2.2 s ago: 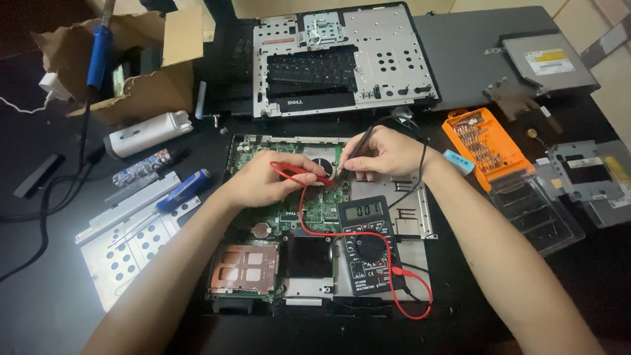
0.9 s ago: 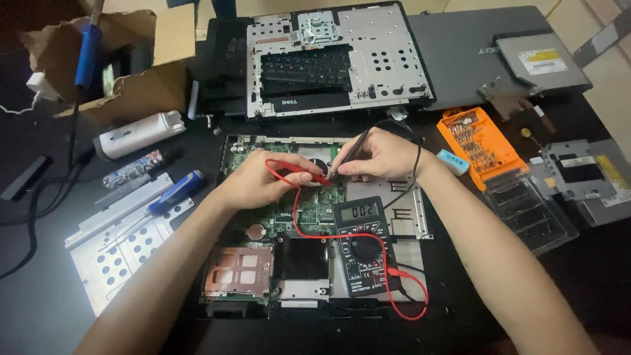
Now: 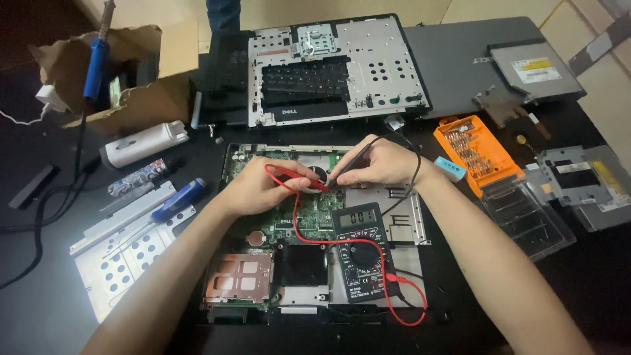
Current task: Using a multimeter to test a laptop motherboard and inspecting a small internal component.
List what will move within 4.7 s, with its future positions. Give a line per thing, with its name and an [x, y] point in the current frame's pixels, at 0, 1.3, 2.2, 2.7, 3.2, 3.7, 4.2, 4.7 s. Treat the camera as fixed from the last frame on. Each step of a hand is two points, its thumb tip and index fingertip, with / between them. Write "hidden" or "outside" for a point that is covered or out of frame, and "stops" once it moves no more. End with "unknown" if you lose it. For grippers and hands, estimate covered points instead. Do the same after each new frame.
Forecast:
left hand: [312, 180]/[319, 178] [310, 178]/[317, 177] [305, 172]/[312, 175] [304, 171]/[310, 172] [305, 171]/[309, 176] [305, 169]/[309, 176] [305, 170]/[310, 173] [308, 175]/[315, 175]
right hand: [336, 183]/[328, 178] [338, 183]/[330, 175] [337, 184]/[329, 177] [339, 185]/[331, 177] [336, 174]/[332, 174] [336, 169]/[335, 174] [335, 170]/[334, 174] [339, 183]/[328, 175]

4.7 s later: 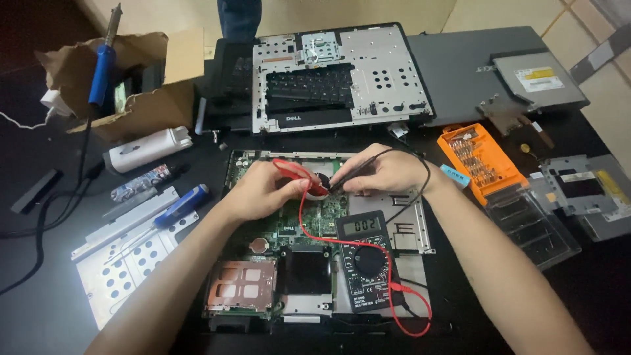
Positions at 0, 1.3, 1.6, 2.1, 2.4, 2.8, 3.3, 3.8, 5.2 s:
red multimeter probe: [303, 179] [301, 178] [303, 179] [293, 166] [284, 159] [291, 163] [295, 172] [297, 176] [298, 201]
black multimeter probe: [353, 174] [370, 204] [370, 204] [378, 186] [366, 139] [349, 155] [344, 164] [349, 153] [380, 161]
left hand: [312, 183]/[319, 183] [309, 178]/[316, 186] [311, 180]/[316, 185] [299, 168]/[307, 167] [290, 156]/[300, 160] [299, 164]/[303, 162] [303, 168]/[304, 170] [303, 176]/[299, 174] [311, 213]/[320, 208]

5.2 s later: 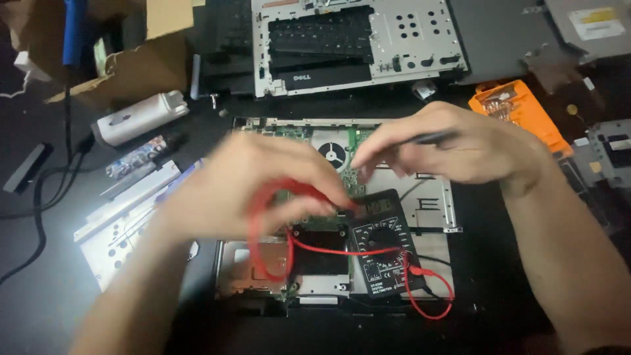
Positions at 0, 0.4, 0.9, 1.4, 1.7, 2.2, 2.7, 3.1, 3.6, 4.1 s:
red multimeter probe: [317, 194] [350, 184] [362, 195] [326, 140] [331, 143] stops
black multimeter probe: [419, 140] [423, 151] [423, 179] [408, 137] [406, 137] stops
left hand: [335, 209]/[345, 202] [359, 180]/[354, 189] [376, 197]/[372, 201] [344, 149]/[334, 138] [343, 151]/[344, 142] stops
right hand: [394, 158]/[355, 165] [411, 151]/[394, 169] [401, 189]/[396, 207] [391, 140]/[384, 142] [389, 141]/[383, 144] stops

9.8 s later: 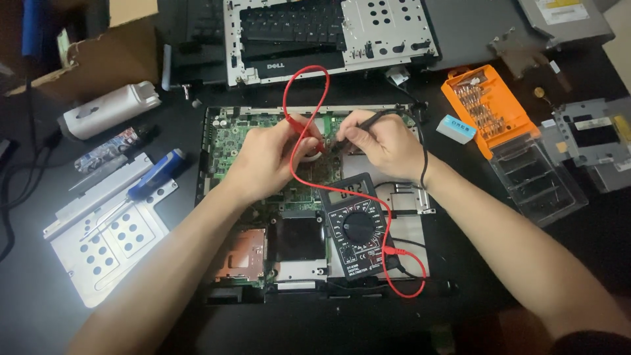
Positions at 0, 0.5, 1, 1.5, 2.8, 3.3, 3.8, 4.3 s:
black multimeter probe: [360, 128] [361, 133] [362, 132] [361, 133] [360, 133] [360, 133] [358, 143] [373, 162]
right hand: [345, 123]/[339, 135] [343, 127]/[337, 143] [344, 127]/[337, 142] [346, 126]/[338, 141] [344, 128]/[336, 144] [344, 126]/[336, 143] [342, 141]/[333, 146] [353, 193]/[368, 177]

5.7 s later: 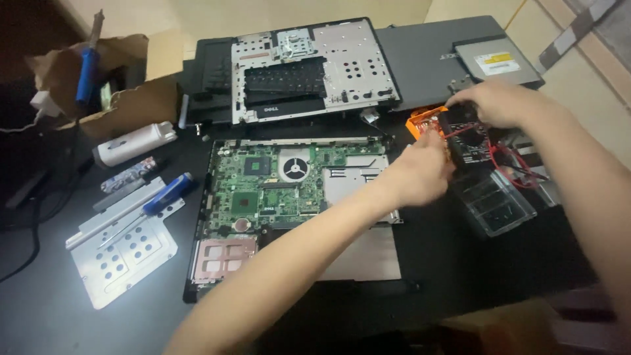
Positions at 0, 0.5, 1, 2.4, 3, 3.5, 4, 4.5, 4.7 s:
red multimeter probe: [444, 138] [390, 152] stops
black digital multimeter: [467, 136] [462, 123] stops
small silver module with wire: [370, 115] [370, 115] [370, 115] [369, 116] [375, 116] [336, 123] [295, 135] stops
right hand: [489, 107]/[450, 105] [396, 131]/[404, 118] [413, 125]/[414, 121] [372, 126]/[375, 114] [384, 121]/[387, 124] [352, 113]/[345, 113] [309, 136]/[302, 131] [311, 149]/[301, 124] [313, 146]/[307, 128]

